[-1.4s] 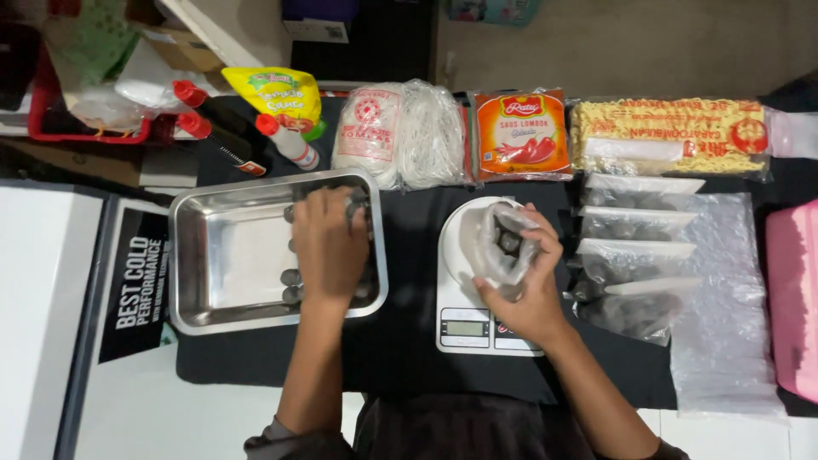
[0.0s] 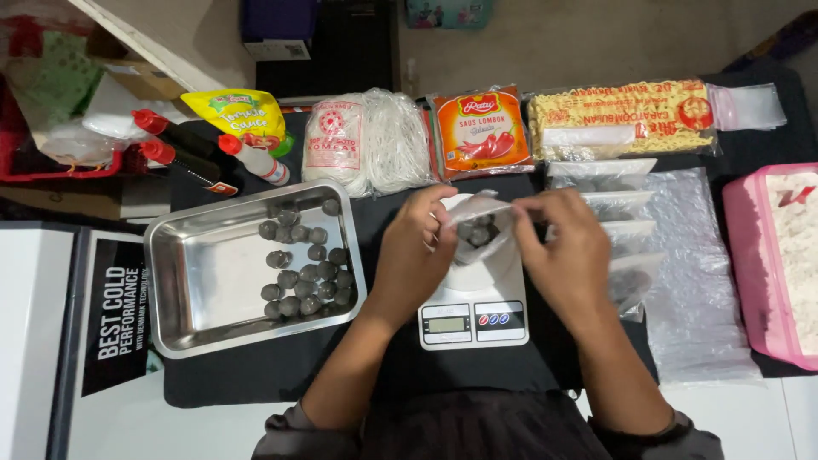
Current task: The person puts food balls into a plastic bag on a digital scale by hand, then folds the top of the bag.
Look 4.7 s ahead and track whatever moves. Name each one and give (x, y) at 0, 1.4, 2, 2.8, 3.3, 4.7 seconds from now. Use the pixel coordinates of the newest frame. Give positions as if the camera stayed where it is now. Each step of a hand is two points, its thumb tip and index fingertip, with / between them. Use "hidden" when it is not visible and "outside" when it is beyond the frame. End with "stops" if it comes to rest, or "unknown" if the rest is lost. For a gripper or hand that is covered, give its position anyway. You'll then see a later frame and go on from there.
clear plastic bag of dark food balls: (478, 230) (473, 282) (464, 263) (479, 243) (474, 225) (473, 228)
left hand: (454, 226)/(453, 192) (475, 310)/(469, 243) (462, 293)/(448, 233) (468, 263)/(460, 187) (474, 254)/(452, 191) (467, 238)/(459, 196)
right hand: (513, 211)/(518, 207) (480, 300)/(475, 245) (471, 284)/(472, 234) (472, 275)/(476, 208) (484, 266)/(481, 208) (490, 264)/(489, 210)

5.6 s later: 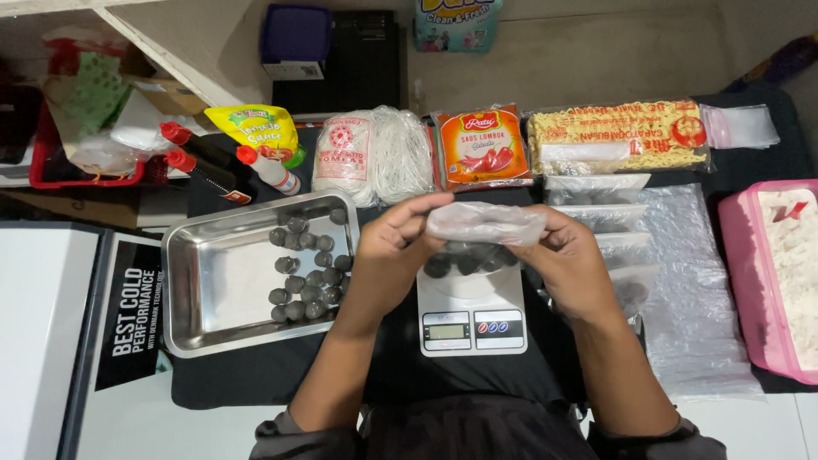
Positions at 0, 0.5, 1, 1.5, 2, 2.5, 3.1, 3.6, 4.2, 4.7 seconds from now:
clear plastic bag of dark food balls: (481, 236) (478, 222) (471, 221) (466, 218) (480, 235) (476, 234) (482, 246) (483, 237) (482, 233) (487, 221)
left hand: (449, 236)/(451, 196) (446, 227)/(453, 188) (429, 238)/(438, 215) (436, 224)/(437, 215) (453, 243)/(460, 219) (435, 235)/(432, 220) (449, 242)/(461, 222) (442, 237)/(441, 239) (475, 271)/(472, 215) (470, 256)/(460, 201)
right hand: (507, 241)/(506, 215) (494, 238)/(505, 189) (524, 223)/(514, 211) (503, 203)/(491, 219) (505, 230)/(501, 229) (520, 238)/(528, 219) (519, 234)/(493, 231) (529, 239)/(537, 245) (536, 217)/(533, 215) (467, 284)/(472, 247)

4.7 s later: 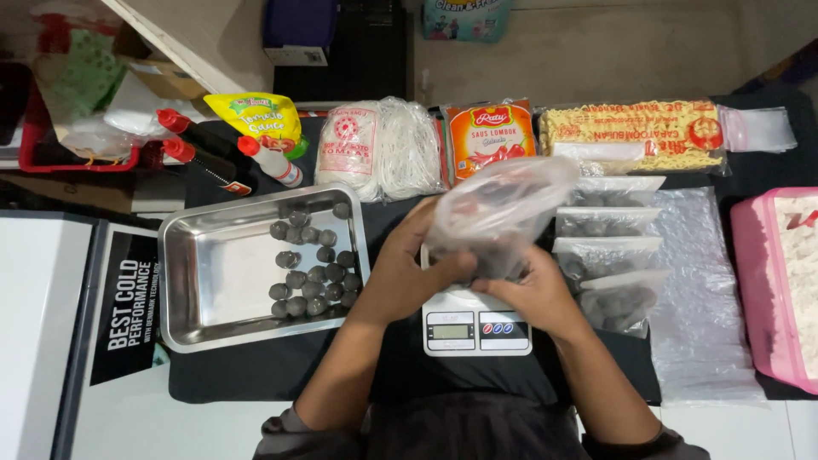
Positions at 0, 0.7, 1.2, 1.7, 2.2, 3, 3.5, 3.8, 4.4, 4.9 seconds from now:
clear plastic bag of dark food balls: (496, 225) (503, 231) (499, 221) (487, 214) (471, 244) (477, 239) (478, 235) (474, 245) (477, 252) (490, 257)
left hand: (479, 263)/(470, 204) (476, 274)/(472, 237) (463, 236)/(467, 242) (445, 226)/(446, 237) (425, 226)/(441, 221) (428, 244)/(430, 245) (444, 237)/(443, 225) (438, 264)/(432, 234) (468, 280)/(462, 250) (478, 288)/(487, 247)
right hand: (472, 288)/(478, 250) (489, 289)/(500, 257) (511, 265)/(506, 229) (525, 232)/(510, 225) (505, 237)/(502, 227) (514, 254)/(522, 264) (524, 244)/(526, 222) (532, 266)/(520, 243) (503, 282)/(507, 271) (550, 258)/(571, 255)

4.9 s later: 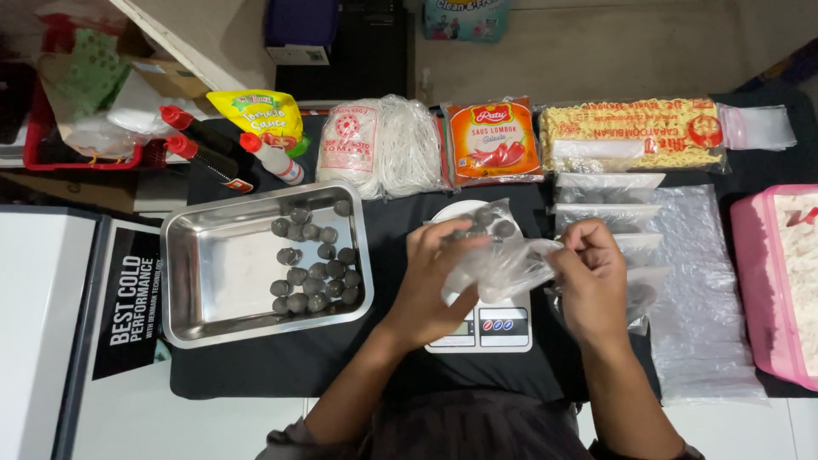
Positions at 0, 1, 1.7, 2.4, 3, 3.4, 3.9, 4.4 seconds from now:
clear plastic bag of dark food balls: (491, 252) (493, 232) (493, 236) (491, 253) (491, 262) (495, 259) (494, 260) (504, 279)
left hand: (479, 282)/(488, 241) (456, 243)/(462, 241) (464, 248)/(469, 245) (474, 262)/(486, 266) (485, 287)/(501, 271) (480, 261)/(484, 257) (466, 265)/(490, 256) (486, 293)/(499, 251)
right hand: (551, 253)/(572, 249) (613, 231)/(619, 246) (544, 246)/(547, 248) (527, 288)/(503, 250) (507, 286)/(533, 291) (556, 263)/(579, 284) (570, 281)/(593, 247) (551, 286)/(556, 266)

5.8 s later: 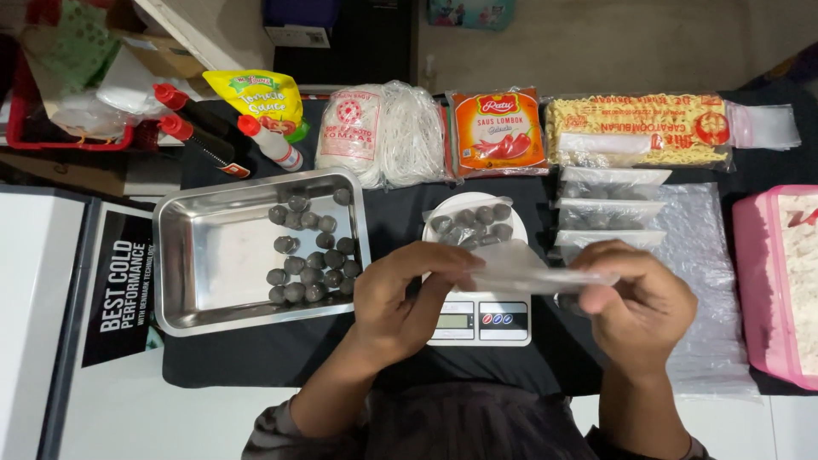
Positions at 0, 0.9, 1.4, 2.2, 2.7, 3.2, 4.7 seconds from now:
clear plastic bag of dark food balls: (498, 253) (498, 263) (477, 296) (471, 308) (460, 240) (470, 208) (472, 209)
left hand: (449, 268)/(462, 269) (470, 279)/(488, 266) (434, 261)/(449, 255) (427, 263)/(443, 269) (424, 249)/(427, 250) (445, 255)/(432, 254) (438, 220)/(437, 224)
right hand: (584, 302)/(589, 276) (555, 325)/(586, 221) (506, 302)/(504, 238) (523, 283)/(499, 273) (509, 261)/(516, 258) (509, 247)/(516, 251) (506, 224)/(509, 233)

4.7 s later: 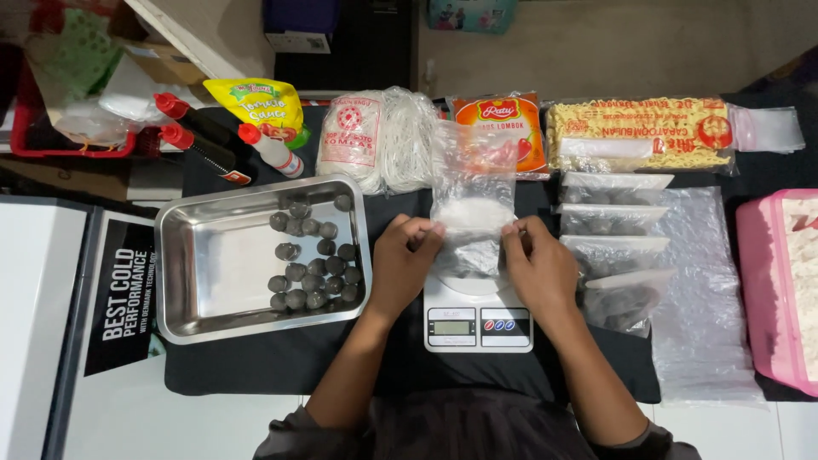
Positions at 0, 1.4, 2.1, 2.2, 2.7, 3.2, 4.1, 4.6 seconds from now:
clear plastic bag of dark food balls: (473, 215) (498, 235) (499, 268) (499, 272) (501, 285) (502, 282) (500, 271) (510, 263)
left hand: (439, 226)/(438, 230) (460, 275)/(458, 266) (459, 268)/(466, 259) (470, 271)/(480, 261) (478, 287)/(489, 277) (480, 320)/(514, 315) (432, 269)/(465, 277) (457, 258)/(488, 258)
right hand: (507, 230)/(510, 239) (544, 262)/(537, 250) (555, 269)/(567, 211) (538, 298)/(571, 209) (553, 313)/(567, 288) (560, 300)/(593, 281) (603, 293)/(612, 291) (587, 264)/(639, 222)

